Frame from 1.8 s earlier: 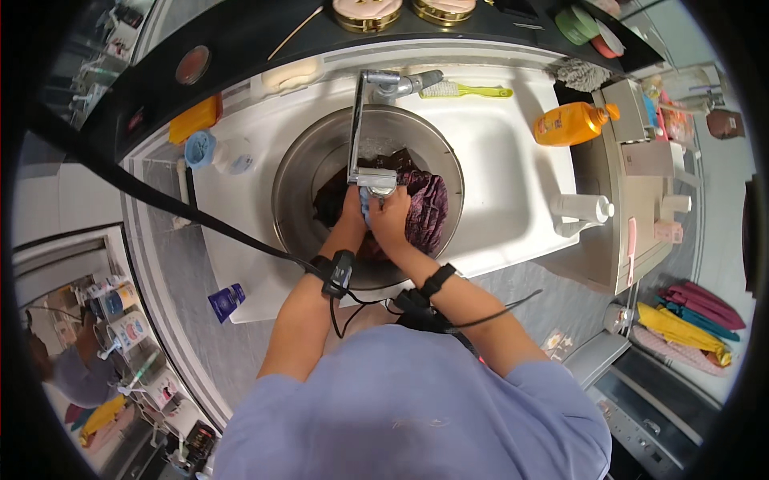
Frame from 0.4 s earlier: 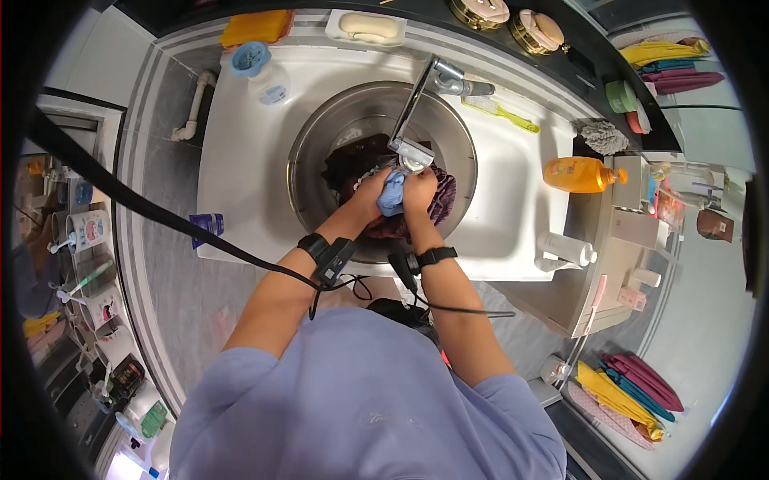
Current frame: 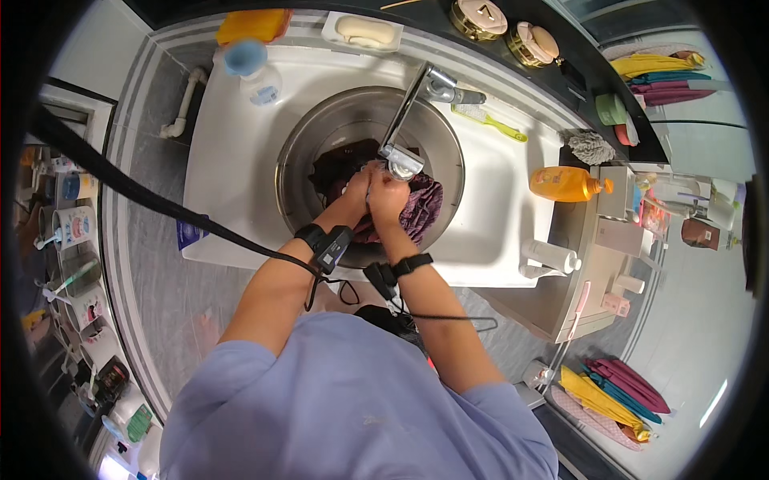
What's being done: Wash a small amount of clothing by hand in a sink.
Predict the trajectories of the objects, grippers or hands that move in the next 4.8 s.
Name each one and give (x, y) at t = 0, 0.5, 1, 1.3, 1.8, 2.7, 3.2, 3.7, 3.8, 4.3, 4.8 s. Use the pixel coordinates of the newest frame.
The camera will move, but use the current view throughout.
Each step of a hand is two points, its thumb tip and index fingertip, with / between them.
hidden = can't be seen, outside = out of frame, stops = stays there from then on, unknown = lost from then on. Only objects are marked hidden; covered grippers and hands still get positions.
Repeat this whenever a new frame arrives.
light blue garment: (370, 192) (382, 175) (389, 190) (376, 180) (379, 183) (376, 199) (381, 202) (379, 197) (378, 196) (377, 193) (375, 189)
white bottle with blue cap: (254, 72) (254, 72) (254, 72) (254, 72) (254, 72) (259, 78) (264, 77) (214, 99) (212, 101) stops
left hand: (380, 162)/(392, 171) (381, 151)/(391, 161) (387, 157)/(398, 164) (378, 158)/(385, 165) (366, 159)/(379, 155) (278, 102)/(249, 95) (280, 94)/(255, 78) (239, 111)/(206, 111) (238, 112)/(204, 114) (345, 161)/(348, 166) (364, 161)/(384, 173)
right hand: (378, 174)/(384, 179) (379, 184)/(381, 191) (404, 167)/(411, 163) (376, 191)/(381, 204) (390, 180)/(394, 178) (395, 192)/(390, 177) (400, 199)/(397, 184) (396, 197)/(393, 178) (395, 195)/(391, 174) (399, 171)/(400, 153) (357, 189)/(368, 188)

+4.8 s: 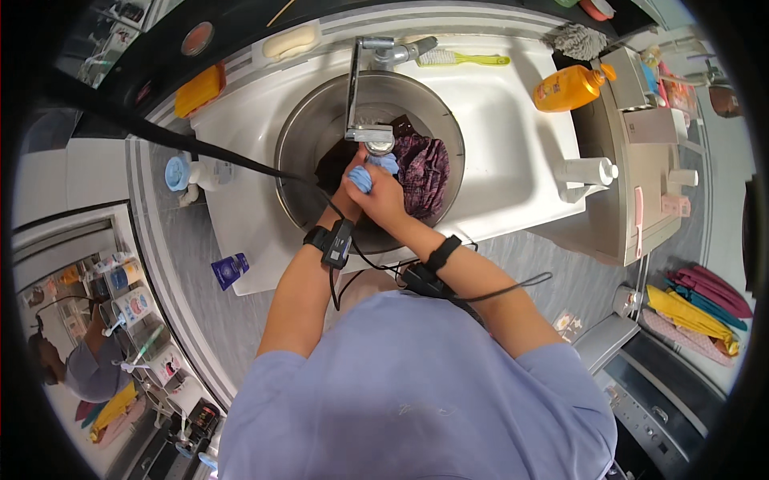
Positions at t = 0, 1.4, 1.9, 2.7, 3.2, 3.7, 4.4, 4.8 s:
light blue garment: (370, 172) (363, 162) (367, 175) (373, 180) (391, 171) (379, 176) (394, 159) (372, 181)
left hand: (351, 151)/(376, 153) (347, 134)/(357, 130) (368, 151)/(380, 150) (352, 147)/(366, 141) (350, 143)/(371, 138) (338, 143)/(353, 136) (351, 157)/(364, 153) (359, 150)/(382, 157)
right hand: (347, 180)/(361, 174) (387, 129)/(371, 132) (372, 155)/(380, 144) (386, 178)/(392, 181) (413, 152)/(414, 156) (407, 191)/(408, 170) (409, 133)/(398, 130) (352, 208)/(358, 182)

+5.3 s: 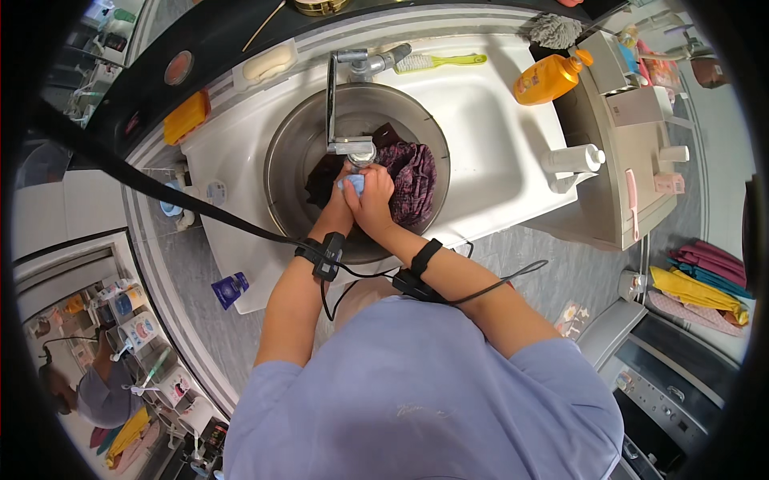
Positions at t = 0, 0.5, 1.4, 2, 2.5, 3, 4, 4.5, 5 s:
light blue garment: (354, 184) (371, 184) (378, 167) (365, 169) (370, 182) (371, 183) (362, 202) (375, 193) (314, 207)
left hand: (341, 165)/(360, 167) (357, 160)/(372, 158) (367, 177)/(370, 169) (349, 158)/(366, 151) (359, 165)/(370, 156) (353, 182)/(364, 166) (339, 209)/(359, 185) (335, 202)/(345, 185) (323, 200)/(327, 194)
right hand: (345, 186)/(359, 170) (374, 151)/(387, 153) (341, 181)/(351, 162) (370, 171)/(374, 159) (373, 165)/(377, 145) (408, 63)/(413, 45) (374, 192)/(376, 185) (408, 164)/(395, 165) (301, 228)/(310, 200)

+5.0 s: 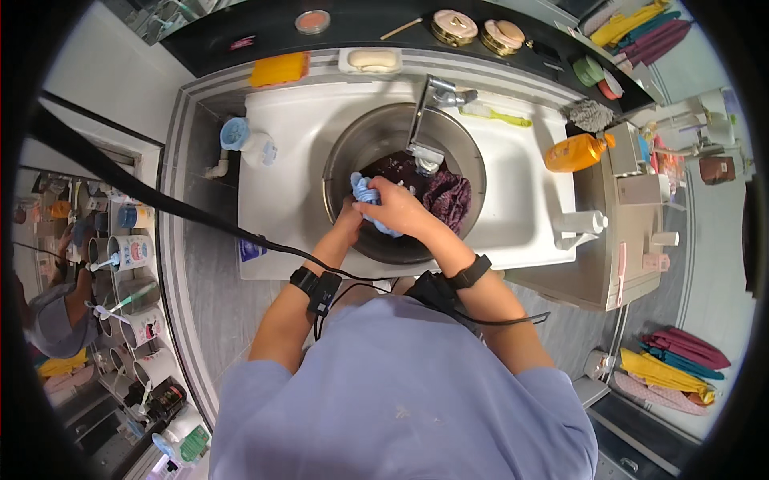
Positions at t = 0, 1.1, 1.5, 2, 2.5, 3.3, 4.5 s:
light blue garment: (367, 197) (373, 205) (377, 208) (375, 206) (347, 212) (351, 223) (386, 197)
yellow-orange laundry soap bar: hidden (278, 70) (273, 74) (277, 73) (375, 174) (374, 182) (355, 220)
left hand: (369, 197)/(372, 194) (373, 190)/(380, 194) (375, 193)/(385, 196) (372, 190)/(384, 194) (346, 182)/(378, 184) (363, 205)/(362, 186) (367, 203)/(378, 192)
right hand: (362, 205)/(374, 187) (280, 83)/(279, 55) (278, 86)/(280, 54) (280, 88)/(284, 54) (381, 171)/(365, 157) (354, 204)/(362, 174) (342, 237)/(345, 206)

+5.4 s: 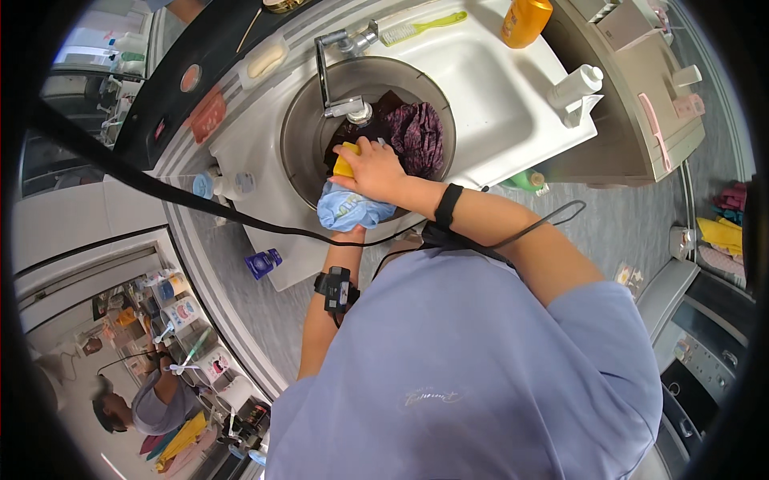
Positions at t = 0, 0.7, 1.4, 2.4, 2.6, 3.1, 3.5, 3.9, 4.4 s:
light blue garment: (350, 204) (363, 215) (357, 203) (340, 182) (346, 179) (350, 118) (342, 171) (338, 162) (344, 200)
yellow-orange laundry soap bar: (348, 161) (362, 166) (352, 178) (398, 189) (396, 176) (376, 132) (349, 204) (329, 188) (341, 161)
left hand: (366, 179)/(359, 164) (383, 184)/(369, 170) (381, 181)/(367, 164) (326, 183)/(338, 165) (336, 175)/(346, 156) (350, 188)/(363, 176) (307, 168)/(335, 143) (313, 188)/(330, 165) (321, 182)/(335, 162)
right hand: (336, 182)/(337, 151) (353, 194)/(349, 163) (346, 205)/(340, 176) (381, 164)/(377, 173) (381, 171)/(382, 167) (361, 148)/(352, 114) (357, 217)/(332, 189) (320, 200)/(327, 169) (324, 179)/(338, 156)

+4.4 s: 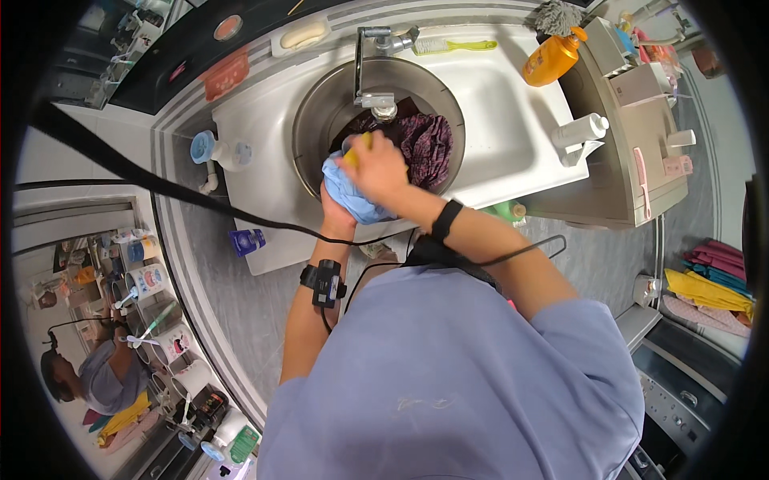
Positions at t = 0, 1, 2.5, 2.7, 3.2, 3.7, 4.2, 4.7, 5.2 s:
light blue garment: (351, 191) (358, 190) (366, 152) (349, 192) (357, 172) (345, 157) (366, 189) (351, 188) (337, 155)
yellow-orange laundry soap bar: (358, 151) (370, 133) (329, 176) (359, 151) (398, 180) (349, 206) (351, 137) (332, 146) (325, 180)
right hand: (338, 165)/(356, 145) (345, 152)/(357, 127) (317, 197)/(321, 166) (343, 165)/(355, 140) (383, 145)/(368, 155) (354, 220)/(344, 187) (332, 155)/(347, 128) (315, 165)/(331, 139) (311, 196)/(321, 163)

